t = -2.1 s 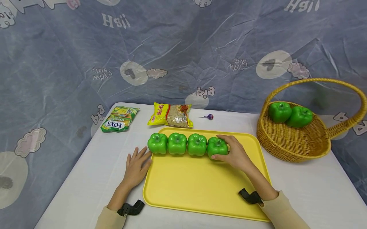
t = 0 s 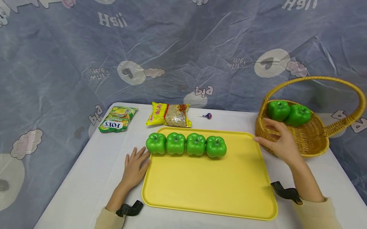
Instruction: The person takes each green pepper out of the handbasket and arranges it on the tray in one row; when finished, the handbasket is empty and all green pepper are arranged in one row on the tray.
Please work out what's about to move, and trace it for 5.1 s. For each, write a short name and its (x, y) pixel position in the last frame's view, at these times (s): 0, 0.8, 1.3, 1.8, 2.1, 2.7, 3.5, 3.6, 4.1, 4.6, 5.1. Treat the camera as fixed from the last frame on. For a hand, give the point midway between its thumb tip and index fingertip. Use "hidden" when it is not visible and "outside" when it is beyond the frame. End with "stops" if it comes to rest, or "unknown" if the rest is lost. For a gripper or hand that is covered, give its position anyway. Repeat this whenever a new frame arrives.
green bell pepper: (298, 115) (298, 115) (298, 115) (298, 115) (298, 115) (298, 115) (299, 116) (300, 116) (305, 111) (305, 117) (306, 123)
right hand: (264, 128) (318, 96) (315, 101) (312, 106) (310, 108) (308, 113) (312, 115) (313, 114) (321, 109) (322, 116) (321, 123)

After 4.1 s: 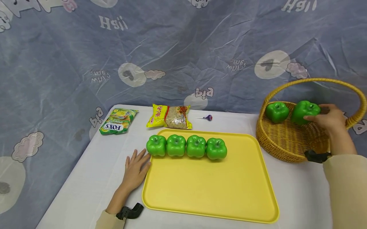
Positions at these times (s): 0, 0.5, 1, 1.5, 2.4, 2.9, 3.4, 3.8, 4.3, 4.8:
green bell pepper: (305, 113) (305, 119) (307, 125) (272, 139) (240, 148) (237, 149) stops
right hand: (321, 110) (322, 117) (322, 125) (285, 139) (250, 148) (247, 149) (246, 149) (248, 147) (278, 135) (311, 101)

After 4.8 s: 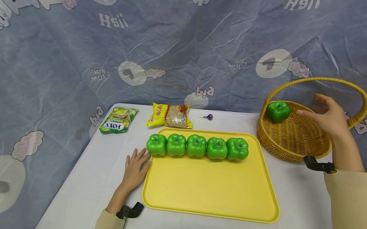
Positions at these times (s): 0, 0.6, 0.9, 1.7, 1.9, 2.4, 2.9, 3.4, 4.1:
green bell pepper: (278, 111) (278, 111) (278, 111) (278, 112) (278, 112) (279, 111) (286, 111) (297, 115) (281, 139)
right hand: (313, 101) (303, 97) (294, 100) (288, 106) (286, 107) (286, 107) (293, 106) (308, 109) (295, 136)

